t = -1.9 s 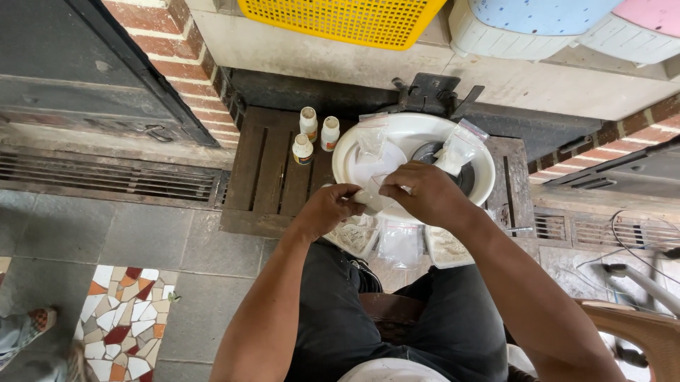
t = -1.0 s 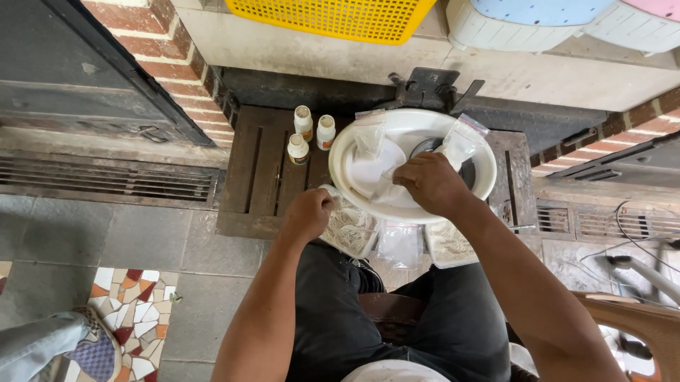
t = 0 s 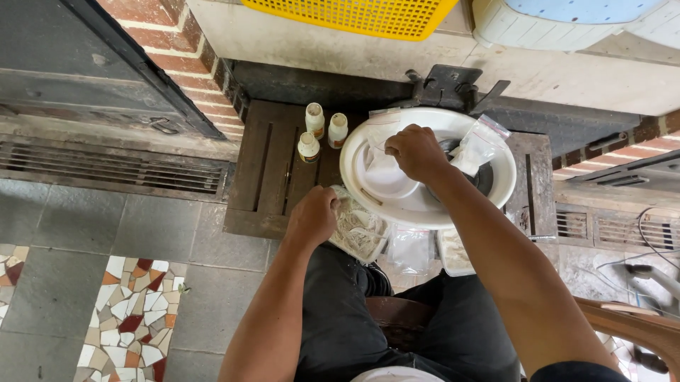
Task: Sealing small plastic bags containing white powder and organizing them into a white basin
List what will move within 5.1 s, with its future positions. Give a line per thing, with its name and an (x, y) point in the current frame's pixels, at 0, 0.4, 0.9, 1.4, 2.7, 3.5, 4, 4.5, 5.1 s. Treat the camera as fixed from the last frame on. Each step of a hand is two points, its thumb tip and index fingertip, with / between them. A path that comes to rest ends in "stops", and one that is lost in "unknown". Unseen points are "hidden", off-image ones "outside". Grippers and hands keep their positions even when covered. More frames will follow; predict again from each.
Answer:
small zip bag of white powder: (382, 167) (382, 165) (379, 161) (385, 140) (379, 153) (392, 156) stops
left hand: (340, 202)/(334, 216) (344, 205)/(334, 217) (344, 204)/(335, 216) (346, 201)/(334, 216) (341, 196)/(340, 205) (328, 184)/(338, 174) (350, 196)/(351, 190) stops
right hand: (391, 150)/(388, 150) (391, 151)/(389, 151) (391, 151)/(389, 152) (403, 127)/(404, 136) (386, 159)/(383, 149) (419, 219)/(420, 205) (406, 275)/(406, 254) (402, 268)/(404, 252) (427, 249)/(426, 248)

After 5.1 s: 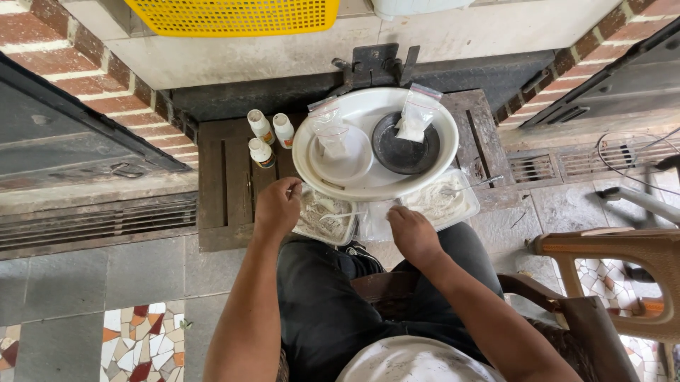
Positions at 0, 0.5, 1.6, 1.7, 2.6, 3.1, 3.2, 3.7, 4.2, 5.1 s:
empty clear zip bag: (381, 218) (395, 200) (372, 194) (366, 201) (368, 207) (362, 210) (363, 212) (361, 215) (370, 216) (361, 222)
left hand: (300, 186)/(302, 183) (355, 200)/(357, 195) (358, 206)/(359, 208) (356, 205)/(357, 207) (360, 208)/(359, 217) (353, 202)/(355, 226) (352, 200)/(354, 225) (353, 207)/(357, 208) (359, 210)/(364, 203) (373, 237)/(368, 204)
right hand: (393, 221)/(391, 220) (425, 193)/(421, 190) (393, 192)/(410, 176) (375, 209)/(383, 191) (384, 201)/(383, 197) (368, 224)/(366, 215) (371, 218)/(372, 215) (360, 229)/(368, 230) (370, 233)/(371, 228) (364, 240)/(352, 213)

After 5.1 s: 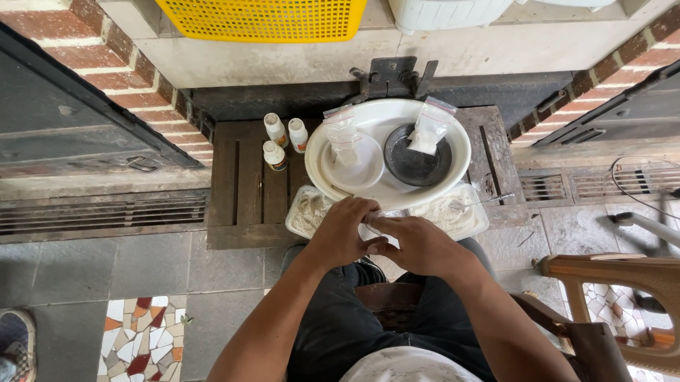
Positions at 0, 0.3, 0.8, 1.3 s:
empty clear zip bag: (370, 229) (367, 225) (363, 197) (304, 176)
left hand: (381, 245)/(378, 212) (382, 238)/(378, 208) (364, 210)/(348, 185) (318, 180)/(303, 164)
right hand: (372, 247)/(362, 219) (372, 246)/(357, 211) (385, 208)/(383, 196) (375, 202)/(371, 196)

